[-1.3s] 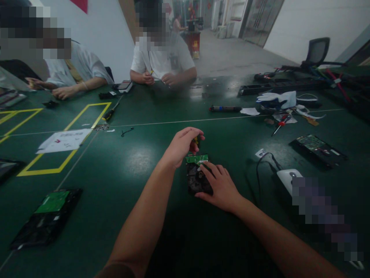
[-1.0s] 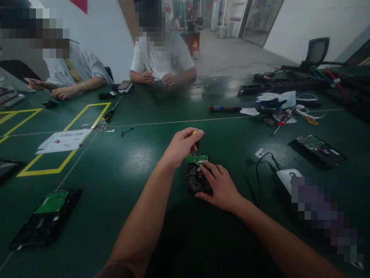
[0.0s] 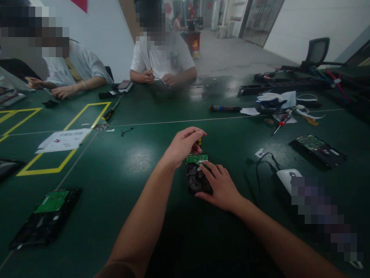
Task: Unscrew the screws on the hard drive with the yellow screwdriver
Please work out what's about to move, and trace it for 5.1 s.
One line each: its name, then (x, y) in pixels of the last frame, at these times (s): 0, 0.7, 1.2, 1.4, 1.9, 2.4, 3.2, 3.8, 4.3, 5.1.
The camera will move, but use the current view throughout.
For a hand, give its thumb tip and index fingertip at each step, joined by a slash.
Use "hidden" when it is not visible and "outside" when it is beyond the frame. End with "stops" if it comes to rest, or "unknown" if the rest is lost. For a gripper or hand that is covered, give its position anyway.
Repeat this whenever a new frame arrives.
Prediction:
yellow and black screwdriver: (199, 144) (199, 144) (200, 143) (199, 142) (200, 145) (199, 144) (202, 145) (204, 150) (205, 154) (201, 154)
left hand: (203, 133)/(206, 135) (203, 131)/(206, 135) (201, 133)/(206, 136) (202, 132)/(206, 133) (207, 134)/(209, 135) (200, 133)/(206, 137) (204, 130)/(208, 137) (206, 136)/(209, 141) (208, 140)/(210, 140) (204, 143)/(206, 134)

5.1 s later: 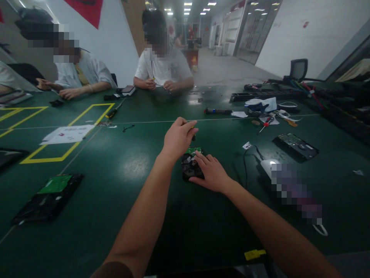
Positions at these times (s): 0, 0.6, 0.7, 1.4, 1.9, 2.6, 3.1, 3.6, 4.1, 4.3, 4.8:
yellow and black screwdriver: (194, 139) (193, 140) (193, 140) (193, 145) (194, 154) (196, 157) (190, 146) (191, 149) (192, 146) (192, 146) (189, 145)
left hand: (196, 129)/(198, 123) (195, 131)/(202, 126) (196, 132)/(202, 126) (198, 135)/(203, 130) (207, 149)/(209, 141) (206, 149)/(203, 145) (192, 137)/(198, 138) (197, 138)/(200, 136) (193, 135)/(198, 137) (194, 136)/(198, 137) (192, 134)/(195, 137)
right hand: (191, 178)/(193, 157) (192, 178)/(192, 160) (192, 179)/(191, 159) (193, 189)/(190, 167) (200, 201)/(190, 177) (200, 199)/(190, 177) (197, 199)/(189, 175) (196, 197)/(189, 175) (196, 198)/(189, 174) (196, 197)/(189, 174) (195, 197)/(190, 167)

